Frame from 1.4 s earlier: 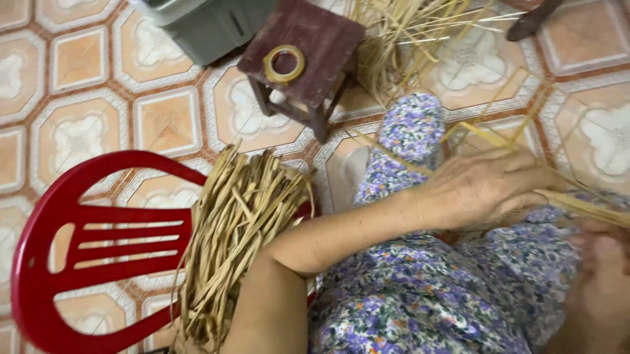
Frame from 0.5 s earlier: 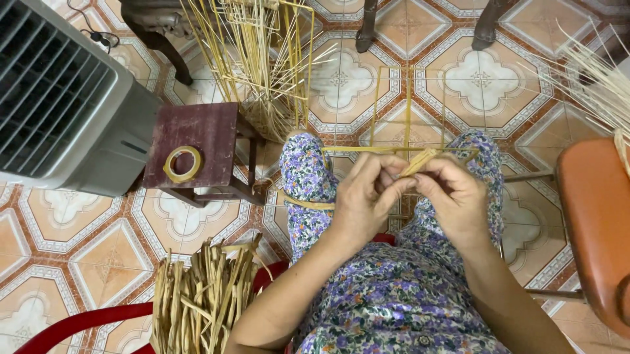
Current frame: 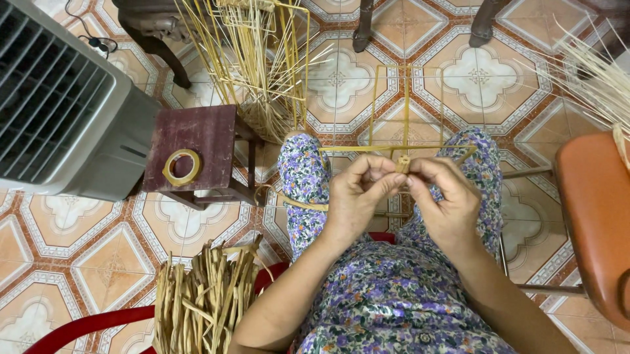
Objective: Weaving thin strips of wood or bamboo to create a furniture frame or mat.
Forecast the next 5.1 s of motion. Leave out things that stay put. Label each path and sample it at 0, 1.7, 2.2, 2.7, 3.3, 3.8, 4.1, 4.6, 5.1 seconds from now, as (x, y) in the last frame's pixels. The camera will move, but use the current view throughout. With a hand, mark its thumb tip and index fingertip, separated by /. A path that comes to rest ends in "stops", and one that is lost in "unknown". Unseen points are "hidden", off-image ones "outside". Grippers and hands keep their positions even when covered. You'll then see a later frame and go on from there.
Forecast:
flat dried reed strip: (402, 167) (352, 181) hidden hidden (408, 203) (371, 202) (393, 204) (366, 183) (361, 186)
yellow wire frame: (406, 138) (406, 138) (406, 138) (406, 138) (406, 138) (406, 138) (406, 138) (397, 148) (398, 149)
left hand: (397, 177)/(394, 169) (117, 155)/(128, 161) unknown

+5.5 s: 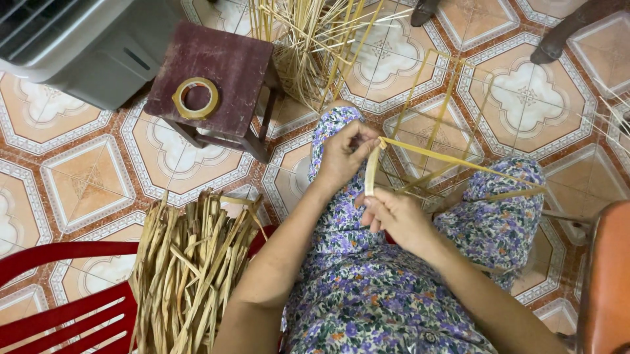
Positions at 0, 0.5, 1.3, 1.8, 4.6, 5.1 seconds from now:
flat dried reed strip: (370, 182) (439, 81) (412, 197) (375, 123) (379, 103) (358, 89)
yellow wire frame: (433, 141) (432, 146) (449, 131) (415, 147) (450, 149) (451, 145)
left hand: (377, 141)/(374, 137) (386, 148)/(389, 134) (381, 151)/(393, 136) (363, 130)/(364, 143) (380, 129)/(381, 121) (376, 123)/(387, 106)
right hand: (374, 198)/(364, 197) (480, 52)/(435, 62) (405, 138)/(390, 156) (514, 130)/(493, 119) unknown

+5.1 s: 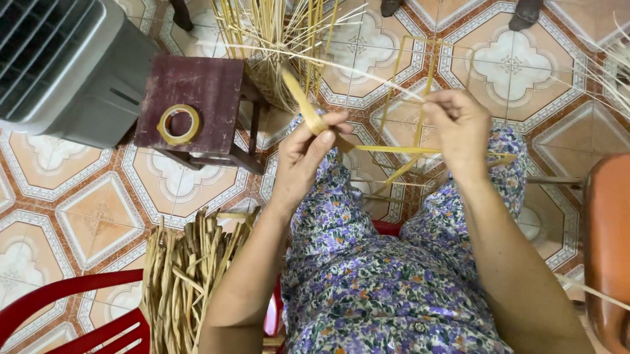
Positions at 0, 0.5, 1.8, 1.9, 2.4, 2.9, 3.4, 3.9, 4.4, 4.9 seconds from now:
flat dried reed strip: (303, 103) (462, 107) (439, 149) (354, 161) (383, 174) (403, 81) (374, 158) (386, 164) (393, 173) (441, 88)
yellow wire frame: (418, 138) (427, 149) (407, 129) (397, 134) (399, 138) (404, 133) (414, 138) (409, 137) (410, 135) (413, 144)
thin white bamboo strand: (413, 95) (383, 150) (350, 145) (362, 148) (376, 152) (375, 145) (400, 149) (398, 147) (360, 142) (341, 136)
left hand: (327, 133)/(336, 114) (404, 136)/(431, 112) (343, 148)/(342, 143) (338, 148)/(343, 141) (354, 152)/(363, 140) (365, 133)/(358, 145) (368, 139)/(359, 146) (359, 145)/(364, 130) (374, 111)/(372, 116) (377, 139)/(368, 131)
right hand: (427, 107)/(426, 101) (357, 151)/(359, 144) (375, 143)/(371, 140) (369, 160)/(365, 153) (384, 176)/(377, 182) (439, 137)/(403, 140) (368, 163)/(374, 140) (395, 168)/(388, 177) (408, 177)/(397, 185) (455, 94)/(428, 90)

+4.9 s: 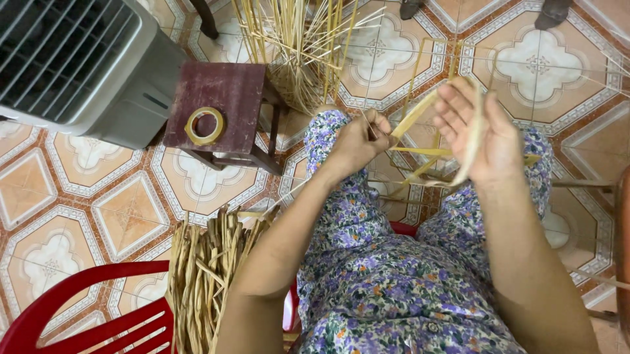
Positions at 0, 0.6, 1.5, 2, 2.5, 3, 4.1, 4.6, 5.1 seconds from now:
flat dried reed strip: (463, 88) (394, 160) (429, 114) (401, 136) hidden hidden hidden hidden (406, 119)
yellow wire frame: (433, 146) (437, 136) (440, 142) (457, 153) (464, 149) (460, 150) (457, 148) (449, 147) (458, 145)
thin white bamboo strand: (359, 138) (378, 121) (298, 156) hidden hidden hidden hidden hidden hidden
thin white bamboo strand: hidden hidden hidden hidden hidden outside outside outside (590, 174)
left hand: (396, 140)/(386, 133) (389, 127)/(385, 149) (384, 145)/(397, 142) (378, 147)/(374, 158) (371, 149)/(368, 161) (371, 144)/(369, 156) (376, 144)/(375, 151) (378, 137)/(379, 145) (397, 136)/(402, 132)
right hand: (477, 95)/(449, 91) (396, 168)/(393, 163) (444, 114)/(425, 116) outside outside outside outside unknown

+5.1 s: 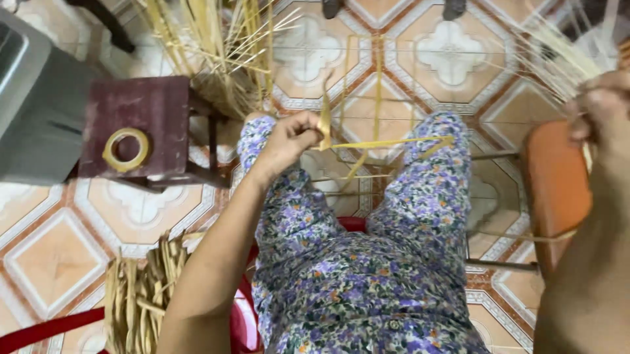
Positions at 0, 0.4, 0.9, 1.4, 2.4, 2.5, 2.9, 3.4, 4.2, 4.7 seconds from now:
flat dried reed strip: (326, 118) (326, 111) (433, 100) (391, 53) (348, 106) (347, 118) (341, 171) hidden hidden hidden
yellow wire frame: (377, 136) (355, 145) (381, 143) (379, 142) (415, 133) (413, 128) (361, 128) (352, 128) (357, 130) (351, 130)
thin white bamboo strand: hidden hidden (216, 181) (216, 181) (247, 176) (249, 173) (225, 165) (220, 174) (224, 164) (224, 166)
thin white bamboo strand: (490, 145) (398, 105) (410, 155) (332, 169) (402, 176) (406, 175) (339, 153) (342, 175) (347, 139) (362, 138)
left hand: (320, 135)/(325, 130) (339, 124)/(344, 127) (390, 120)/(400, 108) (384, 93)/(400, 79) (322, 160)/(320, 148) (321, 156)/(319, 151) (320, 154)/(314, 149) (315, 170)/(310, 165) stops

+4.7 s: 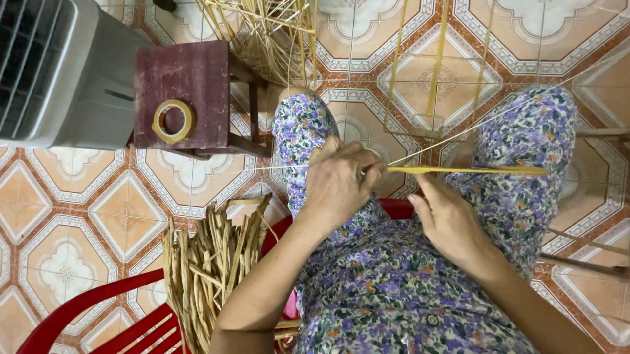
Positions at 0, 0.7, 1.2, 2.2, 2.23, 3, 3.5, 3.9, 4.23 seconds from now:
flat dried reed strip: hidden (455, 182) (427, 140) (409, 184) (409, 184) (475, 181) (470, 144) (402, 192) (414, 200)
yellow wire frame: (433, 133) (436, 137) (440, 125) (442, 136) (442, 135) (440, 137) stops
thin white bamboo strand: (281, 167) (285, 169) (286, 177) (289, 171) (289, 170) (292, 183) (292, 188) (283, 183) (290, 173)
thin white bamboo strand: (443, 141) (506, 159) (521, 135) (487, 163) (487, 163) (499, 165) (510, 171) (504, 173) (503, 173)
left hand: (381, 172)/(377, 168) (389, 186)/(391, 171) (393, 166)/(383, 151) (388, 179)/(396, 165) (385, 180)/(395, 163) (394, 165)/(393, 163) (407, 171)/(405, 174) (405, 181)/(394, 190) (434, 176)/(423, 170)
right hand: (409, 198)/(411, 168) (454, 176)/(425, 178) (435, 120)/(409, 119) (418, 195)/(410, 201) (417, 198)/(409, 204) (512, 180)/(451, 194) outside/(625, 192) (401, 204)/(401, 187) (416, 201)/(407, 204)

